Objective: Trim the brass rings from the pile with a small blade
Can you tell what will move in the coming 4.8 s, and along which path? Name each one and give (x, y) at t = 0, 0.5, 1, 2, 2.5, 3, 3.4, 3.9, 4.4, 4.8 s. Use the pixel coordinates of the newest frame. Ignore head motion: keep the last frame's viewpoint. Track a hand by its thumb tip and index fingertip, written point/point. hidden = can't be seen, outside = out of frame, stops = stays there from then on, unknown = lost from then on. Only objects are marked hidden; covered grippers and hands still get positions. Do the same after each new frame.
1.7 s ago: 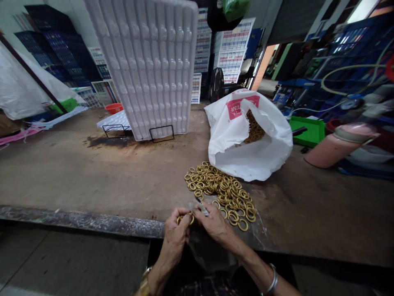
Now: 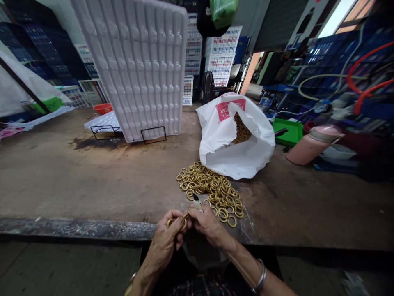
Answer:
small blade with pale handle: (198, 205) (201, 211) (198, 215) (198, 214) (198, 220) (190, 227) (190, 227) (191, 223) (190, 230) (199, 216)
small bunch of brass rings: (178, 222) (177, 230) (179, 232) (179, 233) (178, 231) (175, 231) (175, 231) (175, 233) (173, 237) (172, 239)
left hand: (184, 216)/(184, 220) (182, 226)/(181, 230) (185, 226)/(186, 233) (185, 227)/(185, 234) (183, 227)/(182, 231) (182, 225)/(180, 230) (183, 226)/(181, 231) (182, 229)/(178, 234) (180, 232)/(178, 236) (179, 235)/(177, 239)
right hand: (189, 210)/(190, 223) (190, 214)/(191, 225) (188, 219)/(190, 227) (186, 219)/(185, 226) (193, 220)/(188, 223) (198, 232)/(187, 227) (198, 231)/(189, 226) (197, 228)/(188, 224) (199, 234)/(189, 229) (188, 215)/(187, 223)

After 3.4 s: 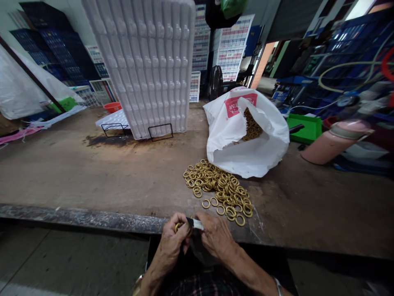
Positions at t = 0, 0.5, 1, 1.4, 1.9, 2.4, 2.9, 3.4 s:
small blade with pale handle: (196, 224) (198, 219) (196, 226) (206, 213) (198, 216) (199, 219) (201, 216) (197, 224)
small bunch of brass rings: (182, 226) (182, 229) (180, 232) (179, 234) (181, 237) (181, 238) (182, 237) (178, 238)
left hand: (189, 222)/(188, 227) (188, 225)/(185, 229) (187, 228)/(185, 231) (186, 230)/(184, 234) (187, 234)/(186, 236) (187, 233)/(186, 236) (188, 233)/(186, 237) (184, 234)/(182, 237)
right hand: (205, 228)/(195, 223) (204, 225)/(194, 220) (205, 230)/(196, 226) (195, 212)/(193, 219) (189, 222)/(194, 233) (189, 223)/(195, 234) (192, 219)/(197, 231) (204, 230)/(197, 228)

